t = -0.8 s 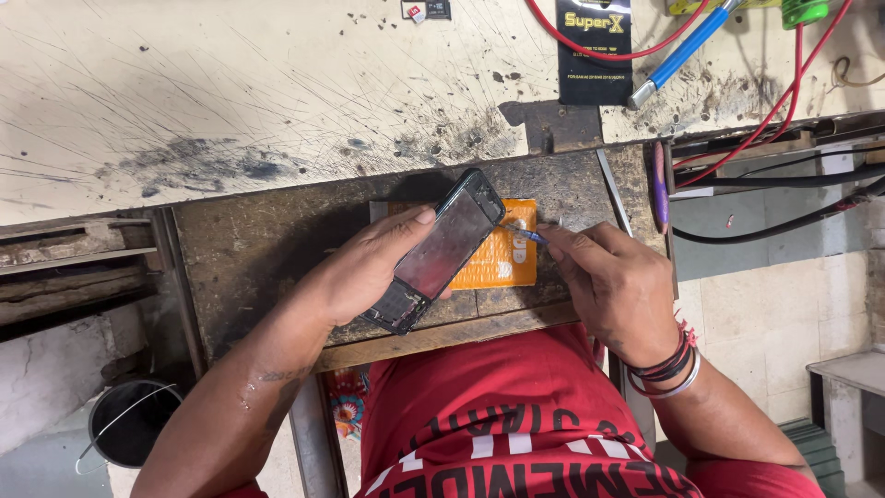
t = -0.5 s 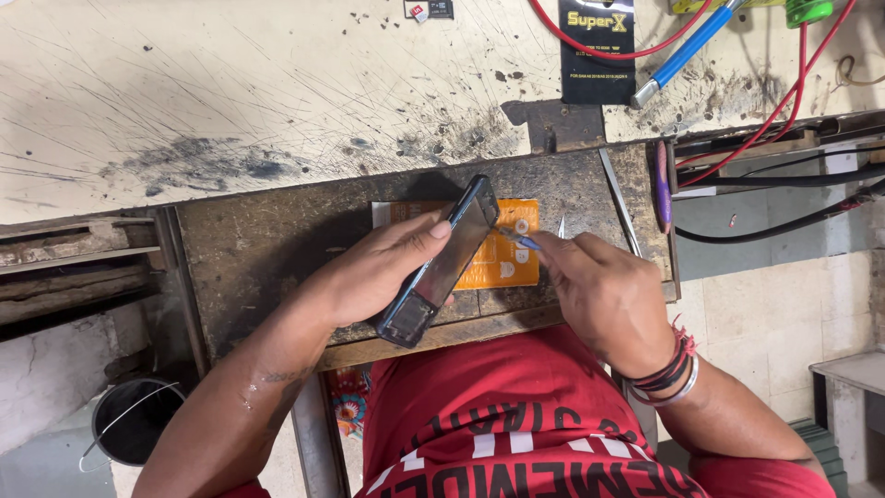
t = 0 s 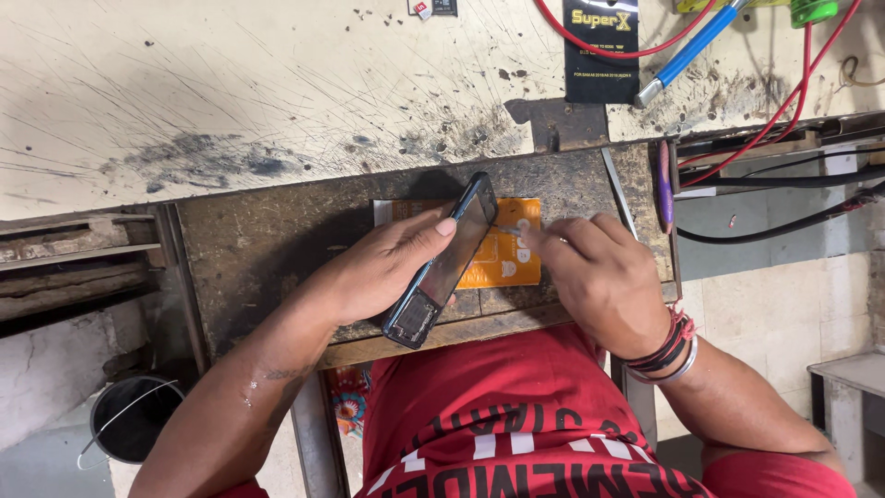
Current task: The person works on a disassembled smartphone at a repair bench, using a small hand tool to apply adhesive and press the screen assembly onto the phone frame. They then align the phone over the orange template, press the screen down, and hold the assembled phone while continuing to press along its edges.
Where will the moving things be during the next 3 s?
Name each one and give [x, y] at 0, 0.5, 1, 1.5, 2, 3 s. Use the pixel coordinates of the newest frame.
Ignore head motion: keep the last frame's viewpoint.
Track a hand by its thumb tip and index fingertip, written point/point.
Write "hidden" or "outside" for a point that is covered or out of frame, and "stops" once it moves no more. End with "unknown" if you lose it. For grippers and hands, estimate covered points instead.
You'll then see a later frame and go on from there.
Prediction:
small blue-handled hand tool: [519, 232] [525, 235] [525, 236] [525, 235] [523, 233] [566, 199]
right hand: [549, 254]/[532, 229] [545, 250]/[540, 228] [551, 257]/[539, 227] [554, 255]/[539, 228] [555, 251]/[538, 228] [575, 209]/[576, 199]

